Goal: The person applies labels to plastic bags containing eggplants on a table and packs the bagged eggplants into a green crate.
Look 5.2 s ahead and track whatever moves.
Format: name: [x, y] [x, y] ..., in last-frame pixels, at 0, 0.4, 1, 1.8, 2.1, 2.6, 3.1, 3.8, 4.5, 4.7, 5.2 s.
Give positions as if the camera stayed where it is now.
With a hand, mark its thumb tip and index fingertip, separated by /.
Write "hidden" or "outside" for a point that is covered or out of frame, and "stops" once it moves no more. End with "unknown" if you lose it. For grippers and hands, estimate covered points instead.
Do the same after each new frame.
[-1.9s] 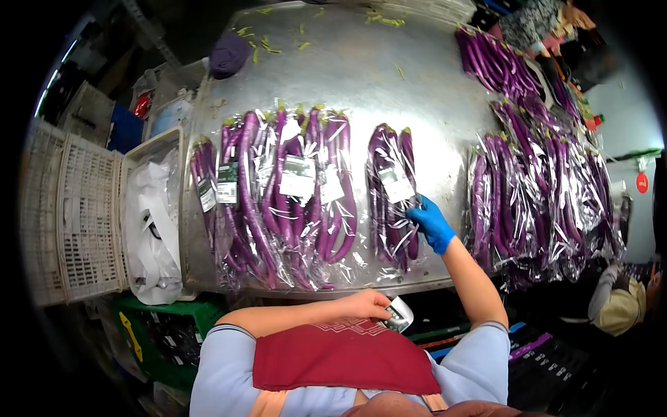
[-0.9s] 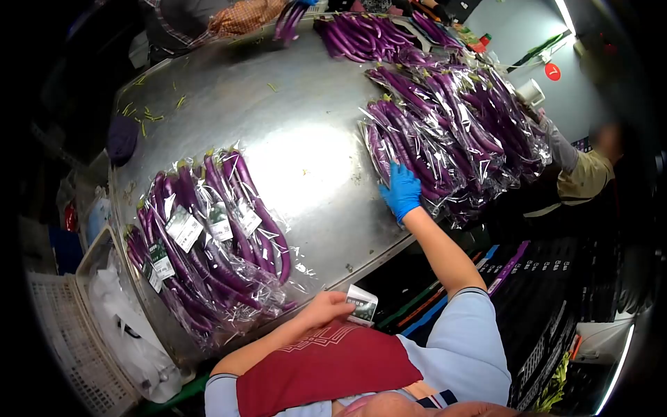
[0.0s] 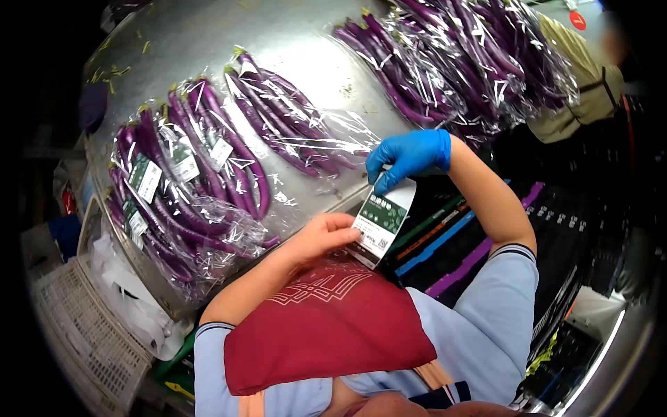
strip of green and white labels: [381, 221] [356, 245] [353, 235] [352, 235] [350, 240] [366, 242] [378, 230] [395, 220] [361, 230] [370, 222] [365, 227]
bag of eggplants: [289, 120] [289, 120] [289, 120] [283, 115] [271, 127] [249, 125] [256, 122] stops
bag of eggplants: [391, 73] [391, 73] [391, 73] [391, 73] [391, 73] [391, 73] [373, 80] [311, 105] stops
left hand: [359, 232]/[369, 231] [351, 237]/[356, 237] [345, 243]/[350, 242] [345, 234]/[351, 232] [345, 243]/[350, 242] [359, 244]/[363, 244] [371, 225]/[376, 224] [373, 238]/[380, 235] [358, 225]/[363, 225] [360, 238]/[364, 237] [358, 228]/[362, 225]
right hand: [381, 193]/[378, 190] [359, 221]/[362, 210] [356, 142]/[355, 139] [294, 125]/[303, 92] [292, 127]/[283, 108] [261, 130]/[270, 103] [368, 94]/[374, 71] [402, 188]/[401, 184] [368, 186]/[368, 180] [370, 102]/[369, 104] [316, 103]/[306, 99]

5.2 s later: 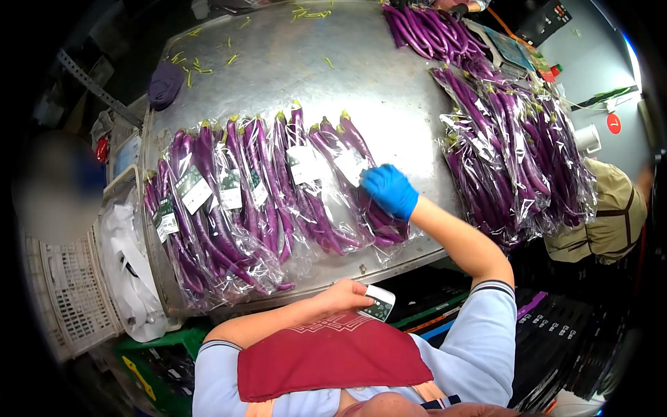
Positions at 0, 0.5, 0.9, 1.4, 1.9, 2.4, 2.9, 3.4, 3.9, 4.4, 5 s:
strip of green and white labels: [378, 303] [378, 302] [368, 311] [374, 308] [381, 309] [380, 305] [395, 294] [376, 309] [379, 305] [379, 300] [377, 299]
bag of eggplants: [360, 179] [369, 182] [310, 180] [274, 195] stops
bag of eggplants: hidden [472, 107] [480, 115] [488, 123] [488, 133] [387, 169] [379, 176] [379, 176] [379, 176] [379, 176] [386, 172]
right hand: [371, 187]/[364, 182] [370, 202]/[379, 163] [312, 202]/[331, 166] [514, 180]/[525, 158] [505, 186]/[522, 158] [399, 194]/[403, 170] [396, 281]/[391, 272] [389, 293]/[390, 283] [404, 255]/[402, 248] [389, 164]/[388, 162] [399, 193]/[394, 169]

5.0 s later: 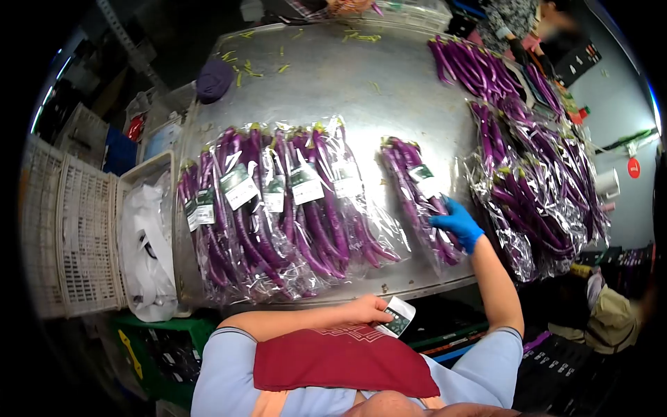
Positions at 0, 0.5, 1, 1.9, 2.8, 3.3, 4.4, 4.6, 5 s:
strip of green and white labels: [397, 317] [385, 325] [395, 323] [414, 314] [402, 321] [401, 321] [380, 329] [373, 330] [372, 333]
bag of eggplants: [422, 200] [302, 205] [312, 206] stops
bag of eggplants: [532, 208] [532, 208] [535, 208] [395, 199] [395, 199] [395, 199] [395, 199] [404, 194] [415, 203]
left hand: [391, 319]/[393, 321] [378, 325]/[373, 327] [393, 324]/[397, 325] [403, 309]/[409, 307] [395, 321]/[399, 320] [392, 322]/[396, 323] [374, 330]/[379, 330] [366, 331]/[370, 332] [364, 335]/[372, 335]
right hand: [433, 221]/[430, 199] [316, 253]/[321, 213] [535, 225]/[541, 212] [417, 299]/[409, 288] [443, 259]/[441, 254] [406, 179]/[407, 179] [451, 171]/[453, 160] [410, 212]/[425, 191] [421, 218]/[420, 218]

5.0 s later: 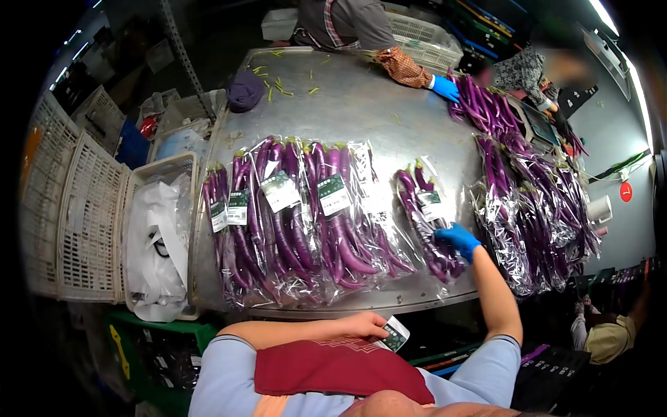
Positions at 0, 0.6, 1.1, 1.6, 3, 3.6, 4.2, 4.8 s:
strip of green and white labels: [394, 335] [403, 337] [419, 332] [427, 326] [410, 332] [428, 316] [427, 309] [418, 319]
bag of eggplants: [431, 221] [328, 206] [322, 207] stops
bag of eggplants: [500, 229] [500, 229] [500, 230] [412, 205] [411, 213] [411, 213] [406, 211] [401, 166]
left hand: [387, 336]/[394, 337] [400, 335]/[401, 338] [416, 330]/[419, 332] [422, 324]/[425, 324] [410, 321]/[412, 324] [424, 313]/[422, 317] [422, 306]/[420, 310] [411, 318]/[403, 319]
right hand: [436, 234]/[435, 235] [374, 236]/[369, 218] [502, 258]/[505, 240] [414, 246]/[417, 224] [416, 321]/[421, 318] [454, 168]/[454, 170] [414, 226]/[423, 210] [424, 184]/[420, 166]

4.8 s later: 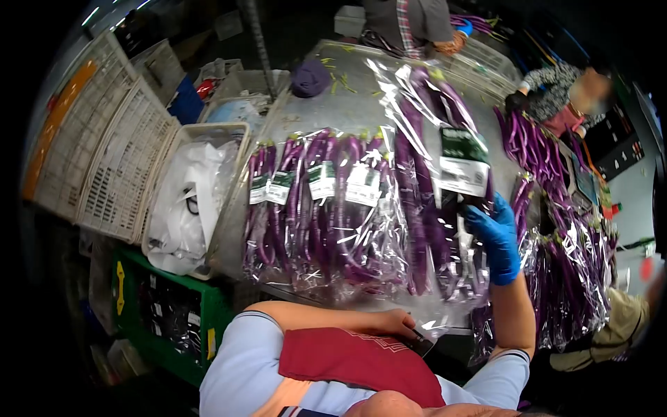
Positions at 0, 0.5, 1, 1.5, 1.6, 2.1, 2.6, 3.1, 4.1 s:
strip of green and white labels: [421, 339] [403, 345] [429, 349] [458, 339] [466, 341] [439, 348] [437, 342] [434, 342] [438, 335]
bag of eggplants: [448, 188] [341, 210] [337, 205] stops
bag of eggplants: [486, 297] [486, 297] [478, 288] [483, 244] stops
left hand: [415, 336]/[407, 335] [400, 342]/[396, 344] [429, 343]/[431, 345] [453, 325]/[453, 327] [452, 337]/[452, 340] [436, 340]/[436, 342] [433, 335]/[434, 335] [430, 338]/[429, 339] [435, 330]/[434, 331]
right hand: [466, 211]/[466, 192] [369, 233]/[384, 208] [479, 277]/[480, 275] [465, 318]/[461, 318] [475, 327]/[473, 327] [452, 337]/[452, 333] [461, 320]/[459, 318] [510, 198]/[510, 198] [465, 234]/[468, 230]

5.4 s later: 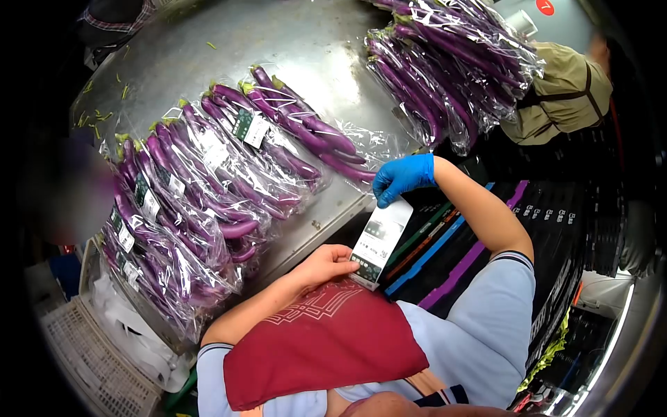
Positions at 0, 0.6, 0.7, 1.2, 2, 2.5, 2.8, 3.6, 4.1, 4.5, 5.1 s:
strip of green and white labels: [379, 242] [359, 255] [359, 245] [354, 231] [351, 229] [356, 236] [359, 234] [369, 230] [379, 246] [360, 254] [363, 236]
bag of eggplants: [313, 127] [313, 127] [313, 127] [313, 127] [326, 120] [252, 143] stops
bag of eggplants: hidden hidden hidden hidden hidden [475, 31] [464, 34] [297, 112] [307, 121] stops
left hand: [356, 266]/[361, 263] [350, 247]/[356, 248] [350, 242]/[355, 241] [344, 230]/[348, 232] [341, 229]/[347, 229] [348, 236]/[354, 238] [350, 220]/[351, 223] [356, 230]/[362, 229] [365, 254]/[371, 249] [354, 249]/[357, 246] [355, 233]/[360, 227]
right hand: [382, 206]/[383, 204] [356, 237]/[358, 230] [357, 212]/[358, 207] [287, 26]/[292, 24] [343, 133]/[333, 110] [285, 136]/[277, 103] [456, 50]/[473, 31] [324, 174]/[312, 158] [381, 203]/[374, 184] [363, 224]/[362, 218] [362, 210]/[358, 205]

